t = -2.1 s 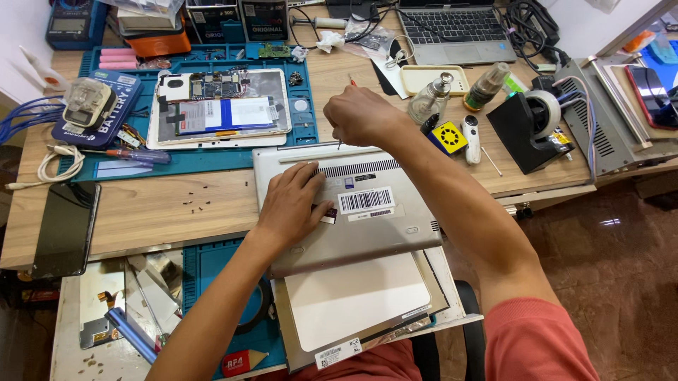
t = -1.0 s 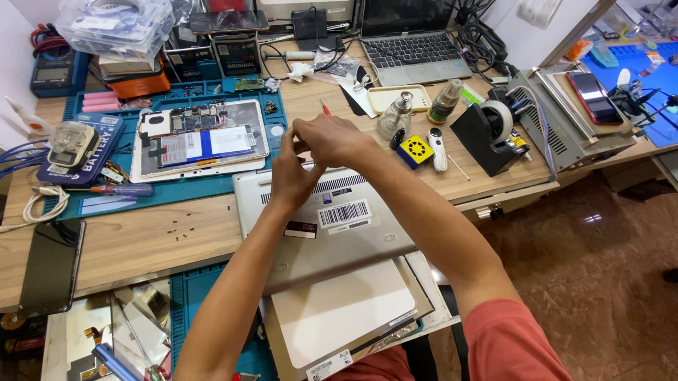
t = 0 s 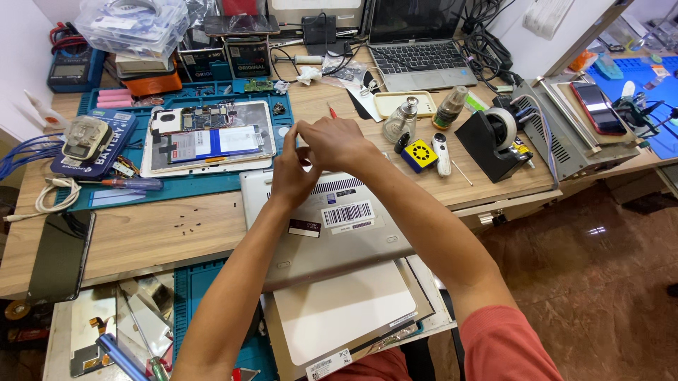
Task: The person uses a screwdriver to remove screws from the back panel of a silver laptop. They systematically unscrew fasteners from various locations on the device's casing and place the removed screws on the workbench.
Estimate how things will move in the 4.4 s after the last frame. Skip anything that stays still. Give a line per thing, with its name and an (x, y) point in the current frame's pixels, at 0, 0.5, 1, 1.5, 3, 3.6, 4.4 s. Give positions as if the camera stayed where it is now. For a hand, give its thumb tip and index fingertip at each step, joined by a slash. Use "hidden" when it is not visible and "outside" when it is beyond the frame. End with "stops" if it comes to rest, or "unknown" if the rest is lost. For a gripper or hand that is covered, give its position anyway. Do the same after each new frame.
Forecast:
precision screwdriver with red cap: hidden hidden (343, 148) (409, 147) (411, 140) (410, 141) (397, 136)
left hand: (320, 159)/(301, 124) (323, 161)/(302, 130) (321, 171)/(323, 168) (320, 167)/(318, 164) (340, 150)/(338, 154) stops
right hand: (311, 151)/(306, 138) (318, 152)/(317, 146) (346, 148)/(345, 142) (410, 147)/(410, 145) (409, 142)/(411, 141) (408, 145)/(409, 144) (394, 137)/(393, 132)

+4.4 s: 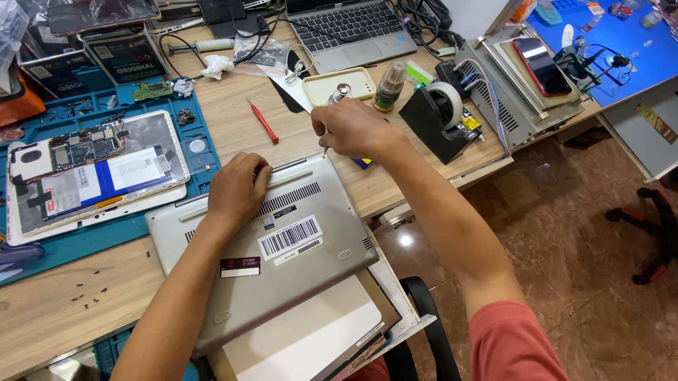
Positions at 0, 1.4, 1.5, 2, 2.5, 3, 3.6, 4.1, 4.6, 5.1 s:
precision screwdriver with red cap: (328, 140) (327, 142) (327, 142) (328, 142) (332, 142) (334, 142) (335, 138) (277, 154) (264, 162) (317, 176)
tiny black screw: (324, 157) (326, 159) (325, 161) (325, 160) (326, 160) (325, 159) (303, 158) (235, 176) (222, 186) hidden
left hand: (268, 168)/(267, 170) (270, 171)/(266, 172) (270, 171)/(266, 172) (269, 170)/(265, 173) (270, 170)/(266, 171) (269, 171)/(265, 172) (266, 165)/(268, 166) (233, 181)/(232, 168) (222, 188)/(224, 180) (50, 284)/(54, 276)
right hand: (325, 141)/(323, 135) (319, 145)/(318, 129) (322, 135)/(321, 132) (323, 133)/(324, 131) (325, 141)/(329, 132) (331, 147)/(333, 135) (332, 134)/(331, 127) (278, 152)/(279, 143) (264, 163)/(263, 153) (312, 179)/(312, 167)

